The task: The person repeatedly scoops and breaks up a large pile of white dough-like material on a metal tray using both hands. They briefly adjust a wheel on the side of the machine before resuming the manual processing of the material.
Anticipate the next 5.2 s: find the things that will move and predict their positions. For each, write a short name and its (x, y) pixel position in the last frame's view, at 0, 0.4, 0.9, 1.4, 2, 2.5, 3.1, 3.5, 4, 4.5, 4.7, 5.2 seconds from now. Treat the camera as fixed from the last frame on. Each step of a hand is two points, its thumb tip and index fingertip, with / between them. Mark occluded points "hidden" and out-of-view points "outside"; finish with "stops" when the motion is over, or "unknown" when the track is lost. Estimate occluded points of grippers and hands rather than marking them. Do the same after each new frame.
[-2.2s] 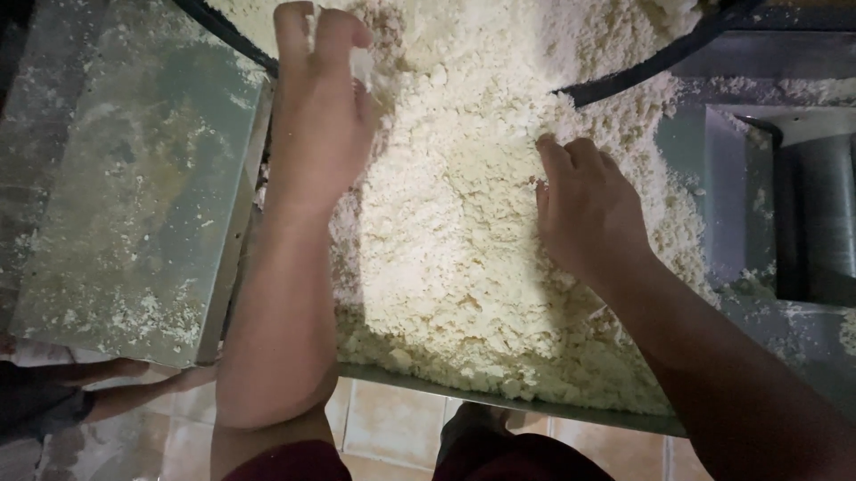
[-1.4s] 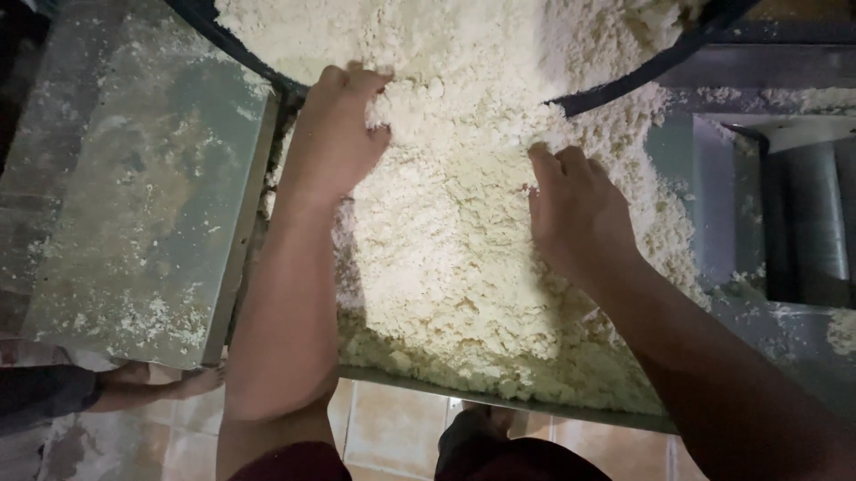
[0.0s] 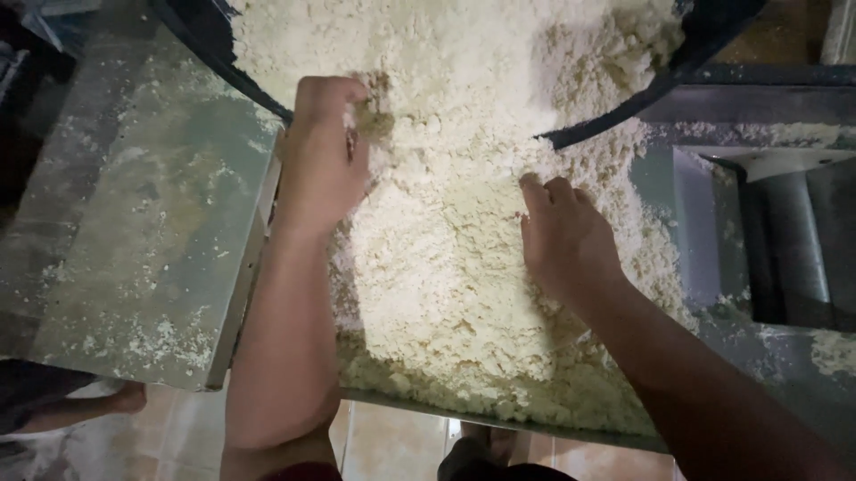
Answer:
left hand: (358, 140)/(362, 95) (422, 184)/(431, 131) (404, 108)/(383, 117) (360, 115)/(371, 120) (431, 208)/(430, 123) (373, 159)/(379, 110) (394, 145)/(379, 125) (373, 158)/(378, 118) (349, 133)/(345, 95) (356, 151)/(369, 116) (365, 141)/(368, 116) (358, 115)/(366, 111)

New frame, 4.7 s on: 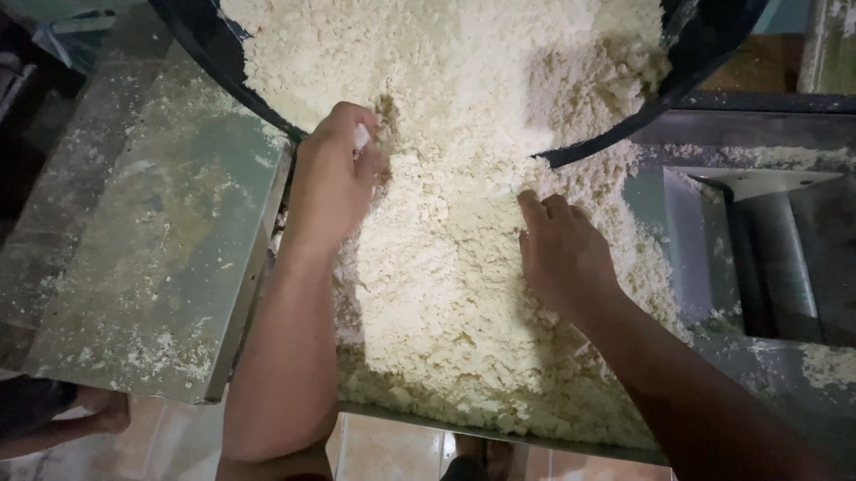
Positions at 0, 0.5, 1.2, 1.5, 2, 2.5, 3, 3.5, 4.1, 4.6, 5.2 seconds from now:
left hand: (371, 157)/(375, 134) (367, 133)/(374, 129) (379, 138)/(361, 151) (372, 160)/(369, 138) (413, 196)/(414, 150) (376, 159)/(391, 135) (395, 172)/(418, 162) (369, 167)/(391, 128) (369, 160)/(379, 139) (414, 197)/(422, 160) (390, 165)/(390, 159)

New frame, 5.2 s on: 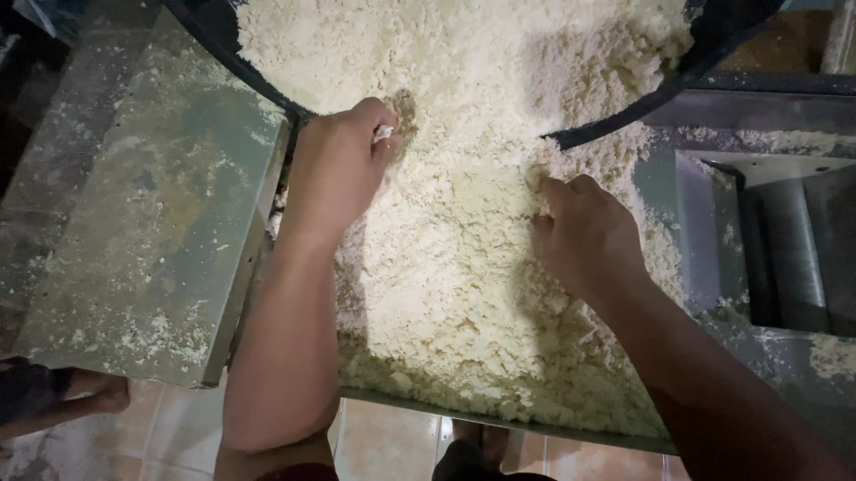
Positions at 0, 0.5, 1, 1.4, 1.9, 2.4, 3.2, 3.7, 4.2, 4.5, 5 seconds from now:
left hand: (393, 143)/(393, 136) (390, 141)/(393, 138) (387, 129)/(395, 124) (389, 121)/(379, 126) (420, 127)/(383, 152) (396, 155)/(404, 141) (392, 148)/(393, 126) (393, 136)/(394, 135) (407, 141)/(377, 156) (390, 128)/(399, 126) (405, 137)/(390, 146)
right hand: (542, 214)/(547, 183) (546, 211)/(536, 174) (525, 224)/(515, 196) (504, 235)/(477, 213) (513, 217)/(522, 193) (535, 214)/(536, 212) (515, 211)/(509, 212) (522, 214)/(516, 224) (523, 210)/(513, 214) stops

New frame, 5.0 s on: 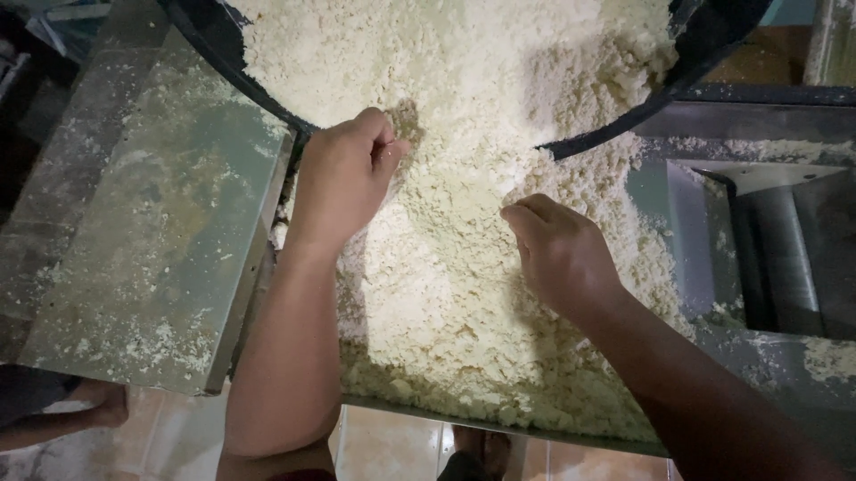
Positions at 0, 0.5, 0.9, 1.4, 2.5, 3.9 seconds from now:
left hand: (404, 149)/(389, 158) (426, 200)/(422, 137) (392, 163)/(408, 159) (407, 173)/(404, 160) (402, 169)/(402, 162) (399, 171)/(408, 152)
right hand: (517, 222)/(507, 220) (499, 234)/(510, 199) (515, 234)/(518, 221) (520, 237)/(517, 225) (506, 222)/(504, 224) (515, 220)/(502, 210)

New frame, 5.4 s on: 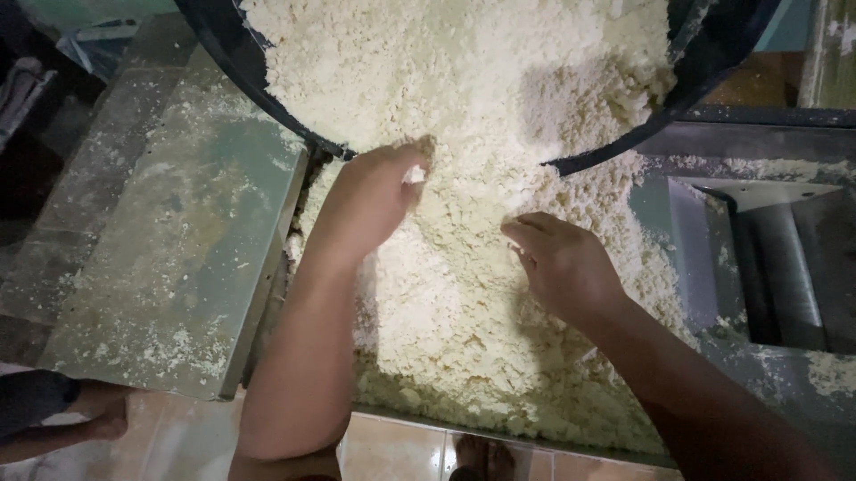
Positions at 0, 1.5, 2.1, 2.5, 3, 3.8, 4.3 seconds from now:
left hand: (412, 190)/(428, 167) (405, 185)/(423, 157) (427, 176)/(411, 184) (452, 257)/(463, 180) (419, 195)/(444, 174) (409, 184)/(418, 170) (406, 180)/(416, 141)
right hand: (514, 247)/(502, 231) (509, 242)/(497, 229) (501, 241)/(496, 242) (492, 261)/(497, 208) (498, 258)/(489, 246) (513, 242)/(499, 238) (507, 240)/(492, 231)

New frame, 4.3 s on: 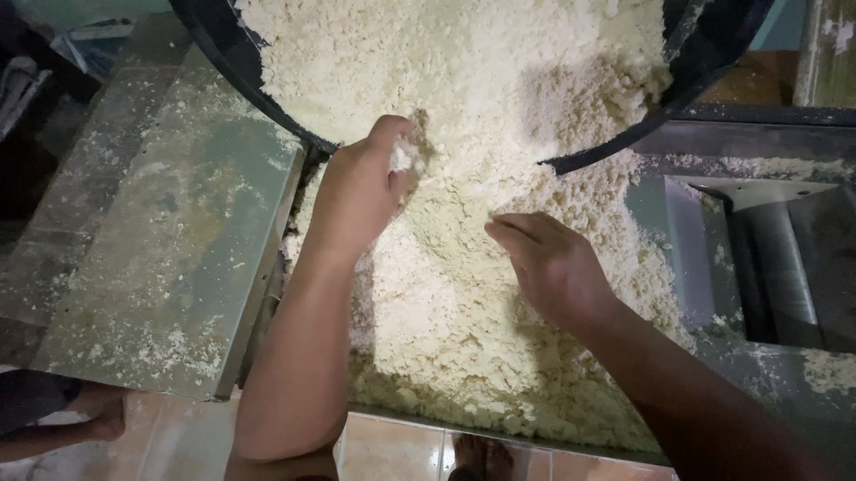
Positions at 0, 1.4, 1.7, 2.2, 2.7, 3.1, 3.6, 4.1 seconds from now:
left hand: (401, 179)/(410, 140) (399, 171)/(407, 146) (408, 159)/(408, 158) (395, 163)/(411, 144) (412, 158)/(404, 169) (409, 159)/(414, 150) (405, 161)/(411, 156) (418, 168)/(397, 177)

